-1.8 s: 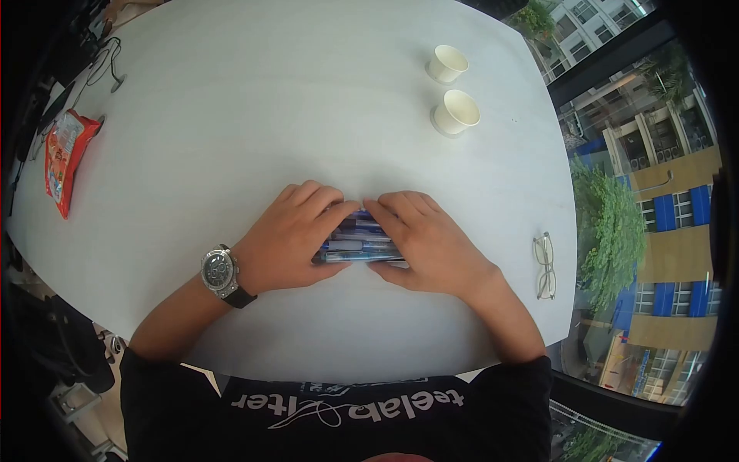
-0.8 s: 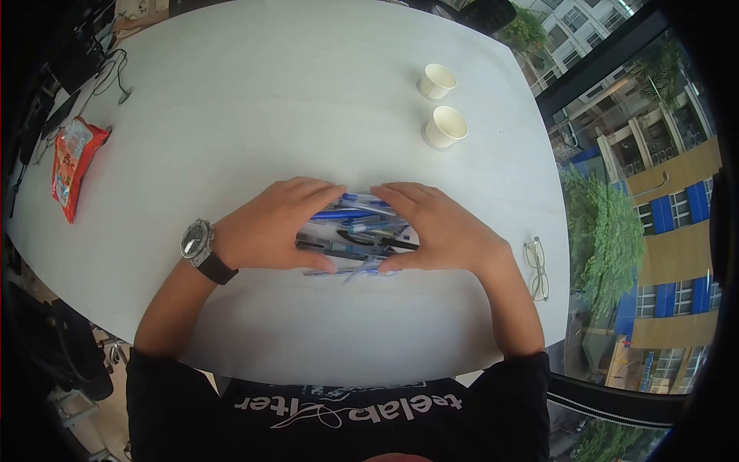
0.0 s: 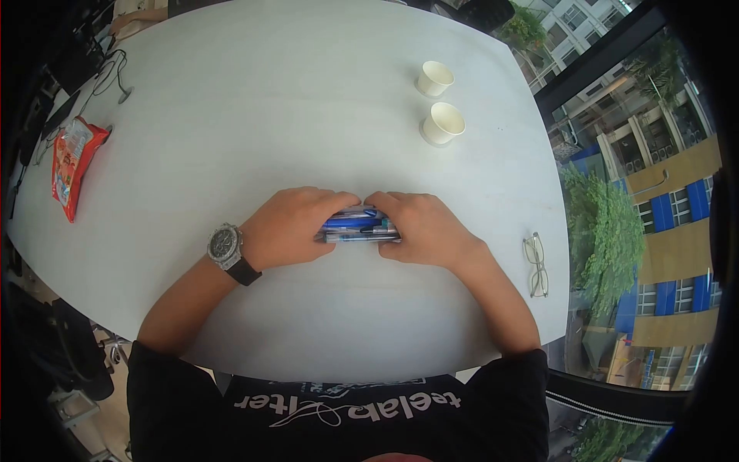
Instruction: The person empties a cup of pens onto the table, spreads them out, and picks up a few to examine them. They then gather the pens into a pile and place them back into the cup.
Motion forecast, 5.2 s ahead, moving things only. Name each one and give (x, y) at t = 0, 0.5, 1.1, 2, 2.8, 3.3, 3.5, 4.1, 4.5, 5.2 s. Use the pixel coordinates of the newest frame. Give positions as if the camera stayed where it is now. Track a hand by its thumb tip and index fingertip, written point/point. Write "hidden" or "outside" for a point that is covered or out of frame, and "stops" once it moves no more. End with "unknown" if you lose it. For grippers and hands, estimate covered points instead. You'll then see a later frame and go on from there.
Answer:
black gel pen with label: hidden (342, 234) (342, 234) (341, 236) (209, 130) outside outside outside hidden hidden
black pen with curved clip: (390, 226) (399, 220) (399, 220) (399, 220) (400, 224) (435, 60) (230, 52) (186, 69) (193, 66) (275, 103)
clear pen with black tip: hidden hidden (312, 169) (312, 169) (312, 169) (312, 169) (312, 169) (312, 169) (318, 146) (318, 111)
solid blue pen: (350, 222) (369, 179) stops
bunch of black pens: hidden hidden hidden hidden hidden hidden (243, 25) (186, 52) (196, 58) (287, 77)
left hand: (325, 238)/(353, 203) (297, 204)/(313, 174) (294, 231)/(299, 210) (301, 221)/(306, 211) (183, 61)/(190, 74) outside outside outside outside (303, 6)/(312, 28)
right hand: (387, 245)/(375, 208) (423, 209)/(420, 177) (412, 225)/(420, 224) (368, 265)/(375, 257) (427, 232)/(430, 221) (448, 135)/(443, 119) (314, 129)/(322, 108) (351, 179)/(354, 171) (354, 153)/(359, 147) (357, 127)/(348, 121)

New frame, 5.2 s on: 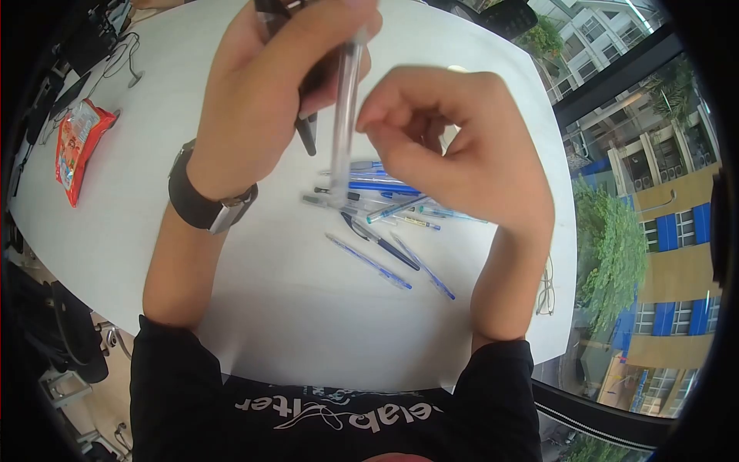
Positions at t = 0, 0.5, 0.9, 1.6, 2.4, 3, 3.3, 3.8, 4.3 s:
black gel pen with label: hidden (299, 77) hidden hidden hidden (286, 60) (325, 77) hidden hidden
black pen with curved clip: (298, 104) (285, 88) hidden hidden hidden hidden (295, 50) hidden hidden
clear pen with black tip: (345, 115) (314, 66) (313, 81) (312, 111) hidden hidden hidden hidden hidden
clear pen with black cap: (349, 196) (349, 199) (379, 102) (354, 111) hidden hidden hidden hidden hidden
frosted gray pen: (344, 207) (344, 207) (344, 207) (344, 207) (363, 207) (391, 209) (419, 103) (335, 54) (361, 158)
bunch of black pens: (314, 75) (293, 65) (280, 79) (324, 93) (251, 50) (289, 51) (325, 72) (301, 50) (338, 103)
left hand: outside/(347, 20) outside outside/(325, 0) (329, 4)/(321, 41) outside/(232, 48) outside/(390, 0) (378, 45)/(430, 47) outside/(353, 15) (314, 18)/(328, 89)
right hand: (387, 136)/(378, 129) (370, 205)/(369, 193) (369, 135)/(381, 126) (348, 80)/(386, 100) (311, 201)/(329, 190) (383, 198)/(390, 171) (433, 45)/(437, 47) (441, 25)/(441, 18) (509, 79)/(433, 51)

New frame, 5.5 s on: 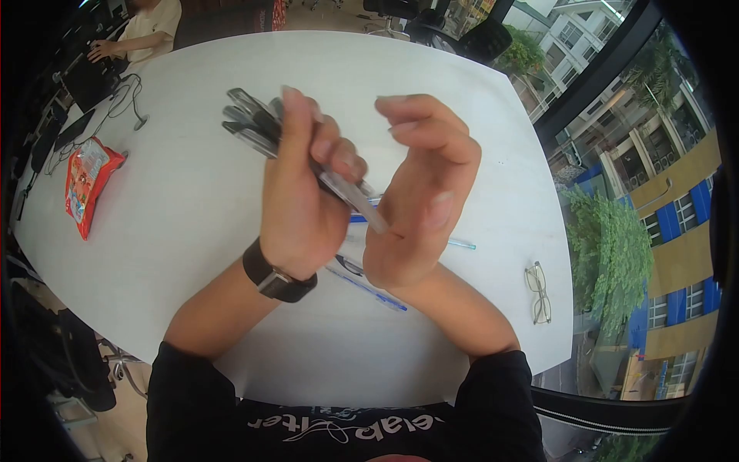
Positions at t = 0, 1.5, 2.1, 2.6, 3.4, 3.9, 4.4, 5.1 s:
blue pen with gray grip: (367, 199) (367, 199) (358, 200) (349, 149) (306, 132) (313, 129) (324, 127) (305, 122)
slim clear blue ballpoint: hidden (354, 208) (354, 208) (354, 208) (371, 152) (321, 125) (333, 123) hidden
clear pen with blue cap: hidden hidden hidden (369, 212) (369, 212) (369, 212) (365, 177) (310, 129)
solid blue pen: (369, 220) (369, 220) (369, 220) (369, 220) (369, 220) (369, 220) (369, 220) (346, 213)
bunch of black pens: (303, 156) (445, 101) (434, 107) stops
left hand: (280, 89)/(314, 115) (327, 163)/(323, 145) (327, 162)/(324, 144) (337, 129)/(364, 133) (322, 122)/(329, 135) (332, 132)/(336, 130) (340, 138)/(345, 146) (330, 127)/(328, 134)
right hand: (437, 201)/(405, 125) (438, 97)/(448, 103) (384, 203)/(383, 196) (364, 170)/(361, 167) (379, 178)/(380, 177) (386, 212)/(384, 201) (375, 197)/(374, 193) (378, 225)/(381, 212)

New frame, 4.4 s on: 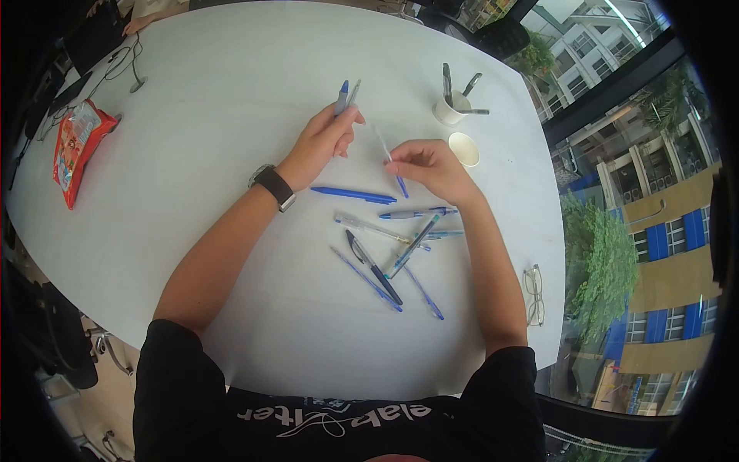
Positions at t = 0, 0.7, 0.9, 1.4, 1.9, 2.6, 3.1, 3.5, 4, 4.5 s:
blue pen with gray grip: (341, 102) (320, 93) (310, 91) hidden hidden hidden hidden hidden hidden hidden
clear pen with blue cap: (391, 162) (337, 101) hidden hidden hidden hidden hidden hidden hidden hidden
solid blue pen: (353, 194) (353, 196) (390, 142) (317, 110) (348, 107) (345, 117) (339, 116) (356, 129) (358, 138) (365, 137)
blue retractable pen with gray grip: (418, 213) (418, 213) (418, 213) (418, 213) (358, 148) (356, 123) (348, 124) (367, 133) (372, 146) hidden
clear pen with gold band: (379, 229) (379, 229) (379, 229) (379, 229) (379, 229) (379, 229) (385, 144) (391, 143) (394, 149) (382, 132)
bunch of blue pens: (344, 110) (325, 101) (314, 103) (324, 113) (344, 115) (346, 123) (338, 120) (356, 134) (363, 142) (370, 139)
left hand: (357, 116)/(360, 125) (348, 102)/(343, 110) (337, 93)/(335, 95) (353, 104)/(338, 124) (360, 108)/(377, 120) (375, 130)/(364, 139) (361, 115)/(368, 123) (377, 142)/(382, 146) (386, 158)/(391, 155) (387, 156)/(388, 142)
right hand: (386, 181)/(384, 178) (385, 212)/(389, 198) (397, 187)/(398, 182) (422, 213)/(425, 199) (368, 170)/(369, 162) (361, 202)/(374, 193) (396, 148)/(396, 138) (416, 138)/(411, 128) (405, 126)/(404, 117) (443, 208)/(459, 199)

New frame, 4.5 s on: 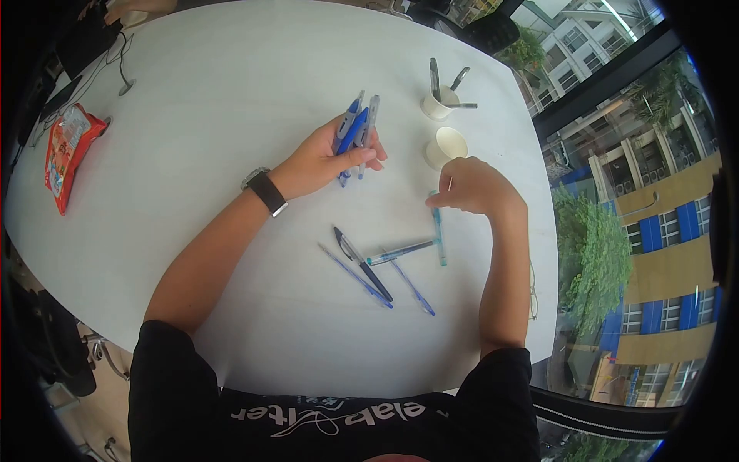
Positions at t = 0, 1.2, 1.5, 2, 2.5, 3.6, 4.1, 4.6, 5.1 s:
solid blue pen: (351, 133) (323, 122) (349, 137) (327, 125) hidden hidden hidden hidden hidden
light teal clear pen: (439, 229) (340, 112) hidden hidden hidden hidden hidden hidden hidden
teal-ended dark gel pen: (401, 251) (401, 249) (376, 146) (354, 119) hidden hidden hidden hidden hidden
thin clear blue ballpoint: (411, 285) (411, 285) (411, 285) (409, 284) (389, 147) hidden hidden hidden hidden
navy pen with curved clip: (363, 263) (363, 263) (363, 263) (363, 263) (363, 263) (359, 145) (355, 129) hidden hidden
thin clear blue ballpoint: (356, 276) (356, 276) (356, 276) (356, 276) (356, 276) (356, 276) (375, 150) (371, 139) hidden
bunch of blue pens: (356, 135) (327, 122) (355, 139) (335, 136) (356, 149) (345, 140) (337, 134) (355, 147) (364, 178)
left hand: (373, 151)/(374, 137) (354, 118)/(346, 118) (379, 151)/(373, 144) (360, 141)/(357, 142) (376, 146)/(381, 140) (370, 153)/(366, 137) (360, 139)/(363, 118) (373, 178)/(378, 149) (371, 220)/(378, 183)
right hand: (431, 202)/(448, 193) (395, 262)/(396, 240) (370, 145)/(383, 146) (382, 262)/(401, 243) (397, 120)/(404, 121) (371, 175)/(393, 181) (363, 171)/(361, 174) (359, 154)/(382, 133) (335, 200)/(336, 166)

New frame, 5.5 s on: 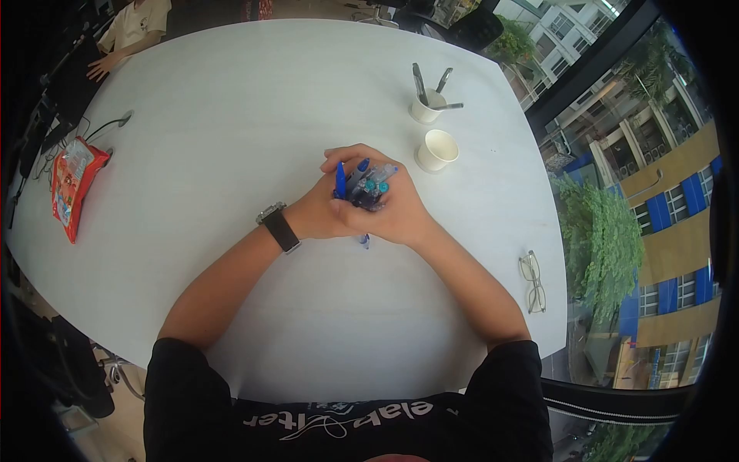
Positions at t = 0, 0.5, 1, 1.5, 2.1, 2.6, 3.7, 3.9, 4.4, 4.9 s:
bunch of blue pens: (365, 191) (368, 190) (374, 184) (377, 185) (376, 183) (369, 191) (451, 135) stops
left hand: (375, 225)/(381, 175) (372, 228)/(381, 185) (370, 233)/(379, 192) (368, 239)/(373, 188) (371, 252)/(379, 183) (377, 242)/(375, 176) (377, 238)/(379, 176) stops
right hand: (336, 208)/(329, 172) (341, 209)/(340, 188) (343, 196)/(351, 187) (353, 198)/(354, 190) (347, 190)/(352, 182) (345, 195)/(354, 185) (436, 149)/(450, 134) (446, 192)/(471, 170) (450, 199)/(467, 179) (451, 200)/(468, 179)

